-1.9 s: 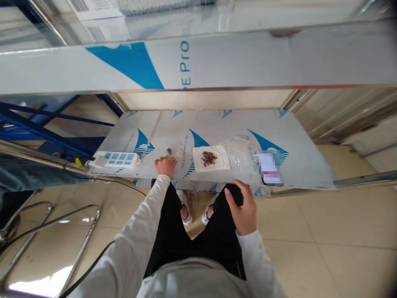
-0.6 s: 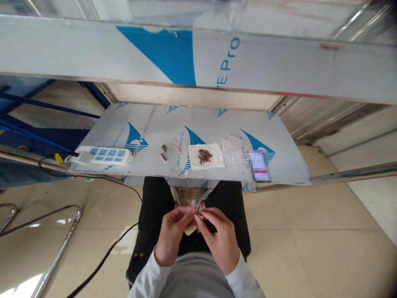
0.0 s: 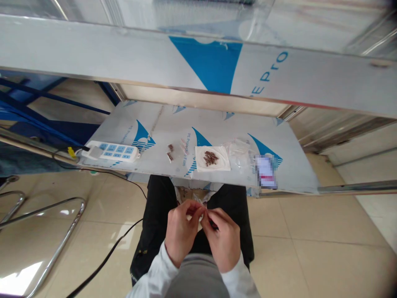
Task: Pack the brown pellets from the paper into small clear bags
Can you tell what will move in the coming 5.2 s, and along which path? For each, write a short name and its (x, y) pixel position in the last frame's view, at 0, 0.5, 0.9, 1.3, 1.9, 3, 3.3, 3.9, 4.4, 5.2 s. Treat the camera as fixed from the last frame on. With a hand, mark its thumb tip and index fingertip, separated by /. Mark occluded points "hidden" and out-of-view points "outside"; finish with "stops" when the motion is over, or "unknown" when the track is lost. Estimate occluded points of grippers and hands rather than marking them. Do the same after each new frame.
small clear zip bag: (202, 207) (205, 207) (206, 214) (211, 218) (219, 176) (215, 148) (232, 145) hidden hidden hidden
small clear zip bag: (172, 156) (172, 156) (172, 156) (172, 156) (172, 156) (172, 156) (172, 156) (172, 153) (208, 187) (213, 209)
left hand: (204, 209)/(203, 212) (207, 209)/(205, 210) (201, 219)/(199, 220) (204, 215)/(202, 216) (180, 197)/(177, 195) (163, 210)/(163, 204) (166, 186)/(165, 183) (173, 158)/(172, 160) (206, 190)/(201, 187) (216, 200)/(214, 205)
right hand: (204, 215)/(202, 220) (209, 216)/(206, 213) (217, 213)/(215, 213) (203, 239)/(202, 203) (216, 178)/(216, 172) (223, 152)/(216, 149) (234, 148)/(235, 142) (232, 181)/(236, 173) (216, 183)/(211, 178) (216, 204)/(211, 207)

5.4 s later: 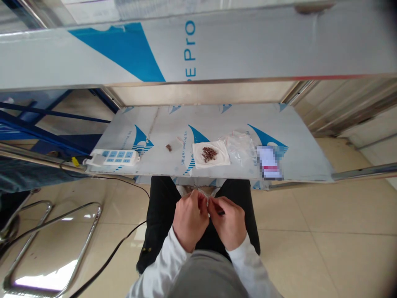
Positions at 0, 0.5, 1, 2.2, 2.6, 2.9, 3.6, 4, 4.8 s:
small clear zip bag: (208, 203) (212, 204) (209, 197) (210, 147) (232, 139) hidden hidden hidden hidden
small clear zip bag: (171, 147) (171, 147) (171, 147) (171, 147) (171, 147) (173, 146) (200, 187) (200, 196) (219, 193)
left hand: (203, 199)/(205, 205) (204, 198)/(204, 208) (198, 197)/(195, 203) (172, 200)/(171, 210) (170, 167)/(171, 168) (175, 149)/(174, 146) (201, 196)/(200, 188) (202, 196)/(202, 198) (186, 202)/(186, 204)
right hand: (211, 200)/(208, 204) (210, 236)/(210, 185) (205, 212)/(208, 194) (212, 149)/(210, 145) (232, 145)/(236, 127) (240, 155)/(247, 143) (208, 189)/(201, 185) (201, 207)/(197, 194) (221, 197)/(217, 193)

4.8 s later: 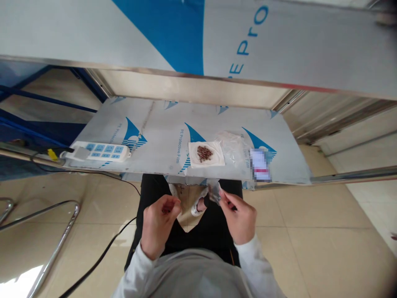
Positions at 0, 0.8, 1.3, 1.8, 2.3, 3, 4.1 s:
small clear zip bag: (215, 193) (201, 215) (204, 217) (212, 167) (208, 146) (245, 133) hidden
left hand: (183, 203)/(182, 205) (194, 222)/(192, 233) (193, 216)/(191, 228) (162, 196)/(161, 199) (156, 204)/(157, 200) stops
right hand: (219, 198)/(215, 193) (209, 216)/(204, 204) (199, 227)/(199, 211) (212, 172)/(212, 165) (213, 148)/(209, 145) (241, 137)/(248, 133) unknown

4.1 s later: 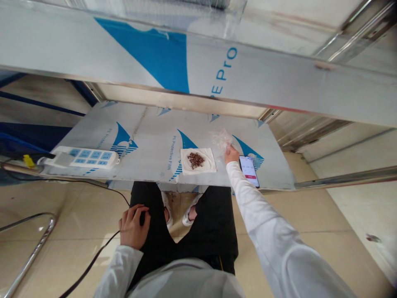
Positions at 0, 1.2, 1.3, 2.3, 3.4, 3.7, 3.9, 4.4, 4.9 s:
pile of clear plastic bags: hidden (140, 150) (140, 151) (150, 150) (142, 152) (142, 153) (142, 153) (142, 151) (146, 153)
small clear zip bag: hidden (207, 131) (207, 131) (207, 131) (207, 131) (207, 137) (206, 137) (155, 149) hidden
left hand: (146, 212)/(147, 209) (159, 153)/(154, 144) (160, 155)/(153, 147) (160, 152)/(163, 151) (148, 163)/(141, 153) (148, 162)/(144, 154) (149, 162)/(142, 154) (147, 162)/(138, 154) (144, 169)/(138, 160)

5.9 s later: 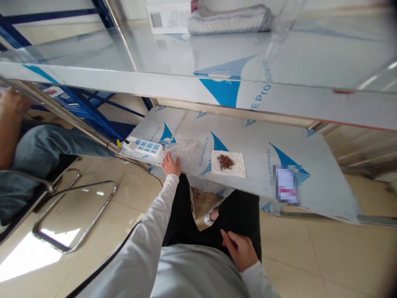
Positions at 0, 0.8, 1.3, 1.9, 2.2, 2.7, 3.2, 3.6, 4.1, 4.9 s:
small clear zip bag: hidden (174, 157) (218, 186) (222, 201) (222, 184) (223, 183) (221, 199) (224, 201) (217, 180) (216, 168)
left hand: (177, 159)/(171, 153) (182, 155)/(179, 154) (219, 189)/(219, 190) (222, 201)/(220, 196) (214, 176)/(214, 181) (219, 186)/(213, 187) (217, 198)/(215, 204) (225, 208)/(230, 185) (223, 182)/(218, 176) (219, 169)/(217, 163)
right hand: (223, 234)/(224, 250) (230, 209)/(224, 218) (221, 186)/(217, 188) (223, 196)/(222, 197) (232, 185)/(231, 183) (231, 187)/(227, 192) (228, 194)/(226, 196) (227, 194)/(223, 196) (235, 170)/(233, 168) (234, 164)/(230, 163)

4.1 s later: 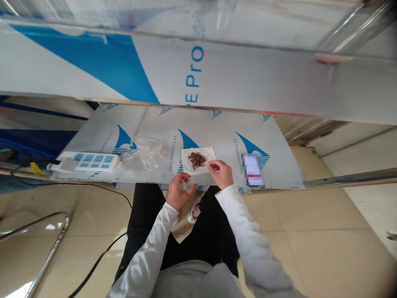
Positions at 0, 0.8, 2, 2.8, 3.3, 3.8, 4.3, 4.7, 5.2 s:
small clear zip bag: (189, 184) (186, 169) (187, 174) (190, 177) (185, 175) (188, 177) (192, 169) (192, 184) (187, 181)
left hand: (195, 185)/(189, 179) (190, 169)/(187, 163) (193, 172)/(188, 168) (194, 177)/(192, 171) (190, 173)/(186, 170) (195, 178)/(190, 167) (184, 175)/(183, 179) (189, 176)/(189, 174) (180, 182)/(179, 182)
right hand: (206, 167)/(204, 165) (205, 159)/(201, 159) (205, 159)/(202, 156) (191, 173)/(188, 175) (203, 163)/(200, 162) (185, 178)/(184, 180) (203, 165)/(201, 164) (197, 177)/(193, 177) (200, 162)/(200, 162)

